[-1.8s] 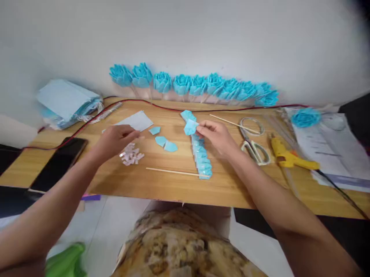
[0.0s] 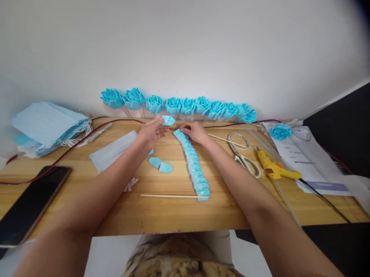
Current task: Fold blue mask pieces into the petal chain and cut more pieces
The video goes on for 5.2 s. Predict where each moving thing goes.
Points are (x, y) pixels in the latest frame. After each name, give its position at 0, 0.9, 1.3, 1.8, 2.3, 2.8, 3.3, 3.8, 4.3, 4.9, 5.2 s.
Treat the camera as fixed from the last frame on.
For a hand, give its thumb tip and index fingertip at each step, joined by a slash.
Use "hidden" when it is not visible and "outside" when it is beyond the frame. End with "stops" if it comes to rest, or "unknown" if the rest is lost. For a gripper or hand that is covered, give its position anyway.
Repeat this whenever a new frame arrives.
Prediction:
folded blue mask petal: (168, 121) (175, 124) (176, 125) (178, 126) (178, 126) (179, 126) (181, 124) (179, 126) (179, 126) stops
left hand: (166, 116)/(165, 121) (172, 125)/(172, 125) (173, 126)/(172, 126) (174, 127)/(173, 126) (174, 126)/(176, 126) (179, 128)/(177, 126) (177, 129)/(176, 127) (178, 128)/(177, 133) (179, 129)/(178, 134) (180, 127)/(181, 133) (179, 131)/(177, 137)
right hand: (181, 129)/(180, 131) (181, 130)/(181, 131) (181, 130)/(182, 131) (182, 129)/(183, 131) (183, 129)/(183, 131) (183, 129)/(183, 132) (187, 126)/(187, 128) (185, 126)/(185, 131) (182, 130)/(184, 116) (184, 131)/(182, 121) (185, 130)/(181, 120)

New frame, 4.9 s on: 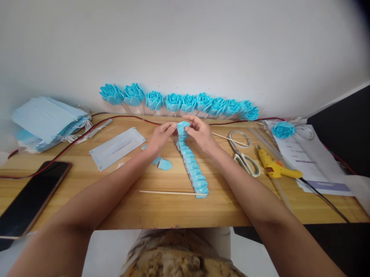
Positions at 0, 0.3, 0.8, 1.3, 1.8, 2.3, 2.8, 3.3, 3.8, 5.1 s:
blue petal chain: (190, 161) (190, 160) (191, 160) (183, 151) (186, 165) (185, 167) (187, 177) (190, 173) stops
folded blue mask petal: (183, 125) (181, 125) (182, 125) (177, 122) (173, 129) (177, 132) (180, 132) stops
wooden skewer stem: (171, 193) (171, 193) (171, 193) (171, 193) (160, 206) (162, 213) stops
left hand: (179, 125)/(180, 130) (178, 128)/(176, 134) (180, 129)/(178, 134) (173, 124)/(177, 122) (171, 121)/(172, 112) (175, 133)/(178, 122) (178, 129)/(181, 122) (180, 133)/(179, 134) (178, 135)/(178, 136) (177, 135)/(171, 139)
right hand: (184, 128)/(182, 118) (185, 128)/(181, 117) (183, 130)/(179, 121) (176, 168)/(171, 168) (175, 207)/(174, 207) (171, 199)/(169, 194) (184, 136)/(177, 123) (186, 133)/(184, 125) stops

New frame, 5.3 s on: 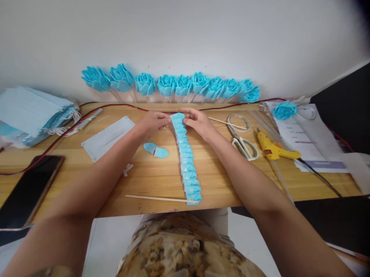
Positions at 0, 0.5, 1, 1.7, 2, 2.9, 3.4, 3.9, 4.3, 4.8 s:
folded blue mask petal: (143, 138) (143, 138) (143, 137) (175, 121) (180, 120) (178, 119) (178, 121) stops
left hand: (171, 120)/(170, 124) (152, 108)/(156, 107) (145, 140)/(141, 138) (170, 120)/(170, 123) (183, 120)/(176, 127) (172, 117)/(168, 123) (176, 126)/(177, 127) (175, 128)/(177, 130) (175, 128)/(177, 130) (175, 122)/(174, 131)
right hand: (182, 120)/(178, 111) (188, 118)/(185, 109) (189, 112)/(185, 104) (177, 121)/(175, 123) (182, 119)/(183, 124) (185, 122)/(186, 127) (181, 127)/(182, 131) (182, 129)/(180, 131) (182, 128)/(180, 130) (182, 125)/(183, 128)

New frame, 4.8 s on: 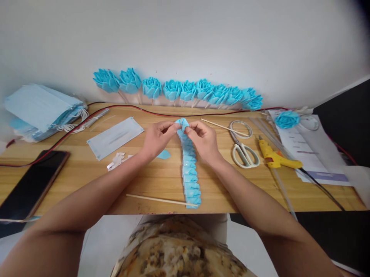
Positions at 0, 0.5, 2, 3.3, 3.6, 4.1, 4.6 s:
folded blue mask petal: (182, 125) (180, 126) (182, 125) (181, 125) (181, 126) (179, 126) (175, 130)
left hand: (179, 125)/(178, 134) (184, 128)/(175, 134) (179, 130)/(180, 130) (178, 131)/(178, 133) (176, 131)/(178, 133) (126, 149)/(125, 152) (106, 162)/(103, 167)
right hand: (186, 129)/(186, 132) (186, 129)/(185, 133) (184, 131)/(184, 135) (185, 133)/(183, 136) (184, 133)/(183, 136) (183, 131)/(184, 135) (179, 135)/(180, 139)

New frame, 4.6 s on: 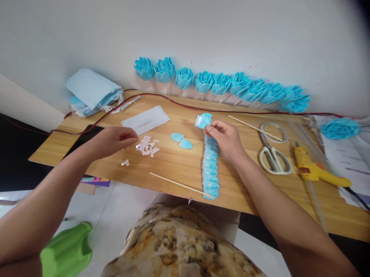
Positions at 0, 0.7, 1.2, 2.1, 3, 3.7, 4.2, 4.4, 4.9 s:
folded blue mask petal: (203, 122) (201, 123) (203, 122) (210, 126) (207, 126) (209, 119) stops
flat pale mask sheet: (145, 121) (145, 121) (144, 110) (155, 109) stops
left hand: (138, 142)/(133, 146) (157, 128)/(157, 127) (171, 107)/(171, 108) (213, 117)/(201, 128) (207, 119)/(201, 124) (205, 122)/(206, 123) (203, 122)/(205, 124) stops
right hand: (206, 128)/(206, 132) (205, 129)/(205, 135) (206, 128)/(205, 134) (215, 122)/(212, 126) (211, 125)/(207, 127) (213, 125)/(209, 125) (212, 125)/(208, 127) stops

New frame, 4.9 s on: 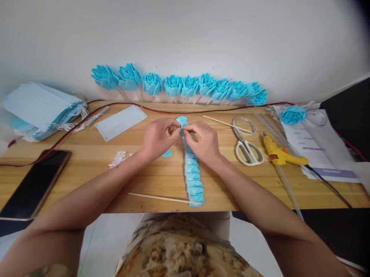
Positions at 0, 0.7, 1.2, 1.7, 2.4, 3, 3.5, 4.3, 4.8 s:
folded blue mask petal: (182, 124) (182, 124) (182, 125) (185, 124) (180, 129) (180, 130) (176, 137) stops
left hand: (176, 130)/(180, 131) (176, 129)/(180, 130) (176, 130)/(176, 131) (156, 120)/(156, 122) (117, 157)/(119, 157) (122, 150)/(122, 144) (176, 127)/(173, 134) (179, 127)/(171, 138) (178, 126)/(169, 139)
right hand: (186, 131)/(182, 134) (186, 130)/(182, 133) (186, 130)/(183, 133) (191, 123)/(191, 126) (184, 129)/(183, 131) (184, 129)/(182, 131) (180, 135)/(178, 137) (183, 131)/(181, 134) (182, 132)/(181, 135)

